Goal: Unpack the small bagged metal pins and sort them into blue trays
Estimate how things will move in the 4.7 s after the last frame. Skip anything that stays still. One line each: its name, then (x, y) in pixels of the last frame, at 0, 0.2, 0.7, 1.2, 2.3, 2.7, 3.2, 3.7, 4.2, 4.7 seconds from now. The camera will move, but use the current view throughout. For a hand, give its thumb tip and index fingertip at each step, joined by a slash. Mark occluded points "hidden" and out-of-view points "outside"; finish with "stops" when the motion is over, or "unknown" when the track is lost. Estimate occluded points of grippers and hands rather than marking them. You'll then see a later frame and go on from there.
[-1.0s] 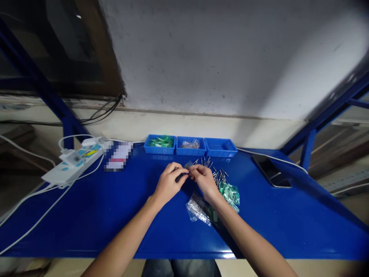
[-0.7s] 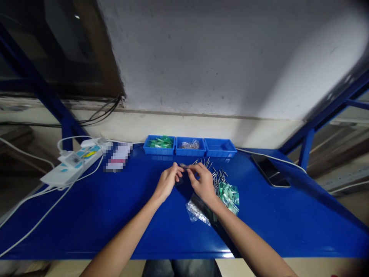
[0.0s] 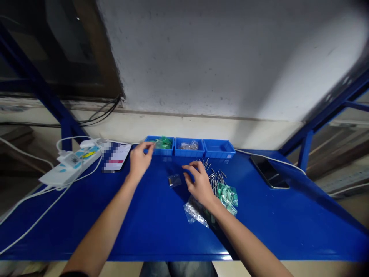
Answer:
small clear bag of pins: (174, 181) (174, 181) (174, 181) (176, 179) (185, 167) (187, 173) (184, 174) (185, 169) (184, 172) (183, 172)
left hand: (154, 147)/(156, 146) (151, 138)/(154, 138) (179, 137)/(182, 136) (175, 179)/(175, 177) (181, 171)/(182, 168) (180, 173)/(186, 173) (181, 169)/(182, 170) (182, 170)/(186, 174) (181, 171)/(182, 170) (177, 166)/(184, 174)
right hand: (187, 174)/(182, 167) (187, 174)/(183, 167) (186, 173)/(184, 168) (186, 175)/(184, 170) (190, 170)/(187, 173) (190, 169)/(189, 172) (190, 178)/(184, 175) (191, 171)/(186, 170) stops

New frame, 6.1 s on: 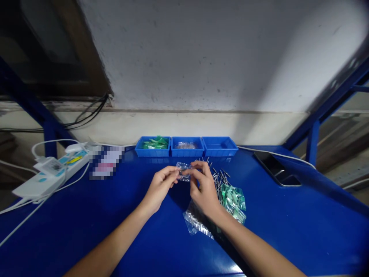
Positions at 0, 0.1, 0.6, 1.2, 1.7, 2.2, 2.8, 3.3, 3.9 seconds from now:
small clear bag of pins: (183, 171) (184, 168) (198, 154) hidden hidden hidden hidden hidden hidden
crinkled clear bag of pins: (197, 220) (197, 220) (197, 220) (189, 197) hidden hidden hidden hidden hidden
green plastic packet: (234, 198) (234, 198) (234, 198) (234, 198) (215, 188) (208, 180) (207, 184) (200, 194) (195, 184)
green plastic packet: hidden hidden (219, 223) (219, 223) (208, 200) (208, 199) (200, 213) (197, 206) (192, 194)
pile of loose metal pins: (219, 177) (219, 177) (219, 177) (210, 182) (209, 175) (204, 177) (196, 187) (188, 181) (188, 176)
left hand: (179, 171)/(181, 171) (179, 173)/(181, 172) (195, 196)/(196, 183) (188, 191)/(189, 178) (207, 176)/(204, 163) (203, 174)/(205, 165) (199, 215)/(200, 179) (198, 200)/(201, 183) (187, 185)/(192, 182)
right hand: (192, 176)/(181, 174) (190, 173)/(183, 171) (206, 155)/(204, 155) (201, 168)/(203, 154) (208, 197)/(213, 167) (200, 182)/(202, 163) (203, 169)/(204, 157) (188, 173)/(186, 168) (197, 168)/(193, 164)

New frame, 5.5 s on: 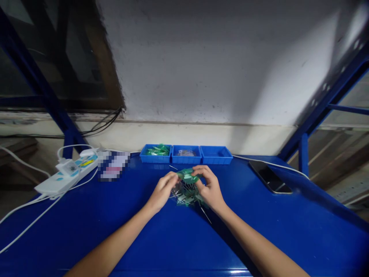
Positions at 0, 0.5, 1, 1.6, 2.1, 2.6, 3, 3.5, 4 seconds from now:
green plastic packet: (187, 176) (186, 178) (183, 177) (192, 168) (188, 173) (192, 170) (195, 168) (154, 144) (159, 150)
left hand: (176, 176)/(183, 181) (176, 182)/(183, 181) (176, 175)/(181, 179) (206, 193)/(217, 199) unknown
right hand: (196, 180)/(192, 178) (190, 174)/(185, 180) (192, 186)/(181, 177) (197, 170)/(194, 177) (194, 175)/(190, 170) (201, 171)/(197, 165) (204, 176)/(197, 171) (200, 172)/(198, 170) (194, 177)/(192, 178)

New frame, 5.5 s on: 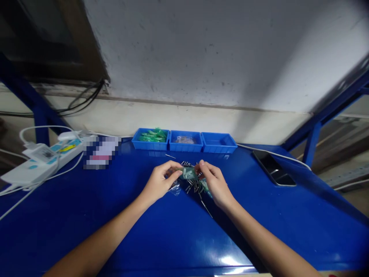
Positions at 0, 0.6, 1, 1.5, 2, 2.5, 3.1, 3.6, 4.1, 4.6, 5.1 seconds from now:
green plastic packet: (189, 174) (189, 171) (188, 166) (183, 170) (190, 168) (152, 138) (157, 136) hidden hidden hidden hidden
left hand: (183, 172)/(183, 170) (175, 161)/(182, 165) (180, 170)/(181, 168) (174, 163)/(183, 169) (189, 181)/(194, 177) (158, 148)/(163, 144) (147, 138)/(149, 137) (152, 151)/(141, 137) (166, 164)/(162, 150) (170, 166)/(170, 154) (183, 181)/(190, 179)
right hand: (200, 162)/(195, 175) (192, 174)/(196, 173) (194, 176)/(191, 170) (194, 178)/(187, 173) (197, 165)/(191, 172) (196, 177)/(186, 163) (206, 159)/(204, 157) (216, 176)/(212, 173) (216, 182)/(215, 175) (214, 171)/(206, 162) (190, 180)/(192, 165)

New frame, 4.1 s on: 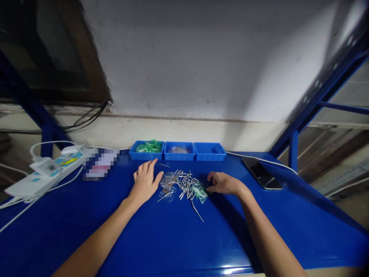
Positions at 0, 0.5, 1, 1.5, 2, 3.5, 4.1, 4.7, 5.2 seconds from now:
left hand: (160, 172)/(157, 160) (163, 174)/(163, 163) (174, 186)/(180, 184) (172, 184)/(173, 188) (172, 185)/(173, 189) (171, 184)/(169, 177) (171, 183)/(172, 185) (174, 183)/(175, 184) (169, 180)/(173, 178)
right hand: (208, 188)/(207, 181) (205, 178)/(197, 169) (178, 184)/(182, 171) (177, 184)/(179, 193) (180, 184)/(184, 192) (191, 175)/(192, 172) (183, 172)/(185, 178) (180, 182)/(179, 178) (187, 183)/(182, 180)

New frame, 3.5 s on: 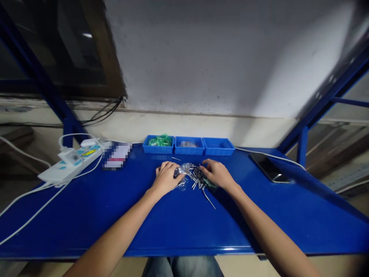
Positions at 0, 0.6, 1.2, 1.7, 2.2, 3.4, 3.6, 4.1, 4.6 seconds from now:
small shiny bag of pins: (184, 169) (191, 171) (190, 171) (190, 170) (191, 168) (202, 136) hidden hidden hidden
single metal pin: hidden hidden hidden hidden hidden hidden (172, 170) (179, 167) (183, 168)
left hand: (183, 175)/(180, 170) (185, 173)/(186, 175) (188, 173)/(189, 175) (184, 171)/(186, 170) (184, 172)/(184, 158) (165, 168)/(173, 164) (167, 169)/(169, 171) (173, 165)/(175, 170) (179, 169)/(179, 167)
right hand: (202, 168)/(202, 166) (197, 163)/(198, 169) (193, 173)/(192, 169) (200, 174)/(195, 171) (195, 169)/(196, 167) (207, 145)/(206, 135) (193, 167)/(195, 153) (186, 171)/(184, 167) (189, 167)/(187, 169)

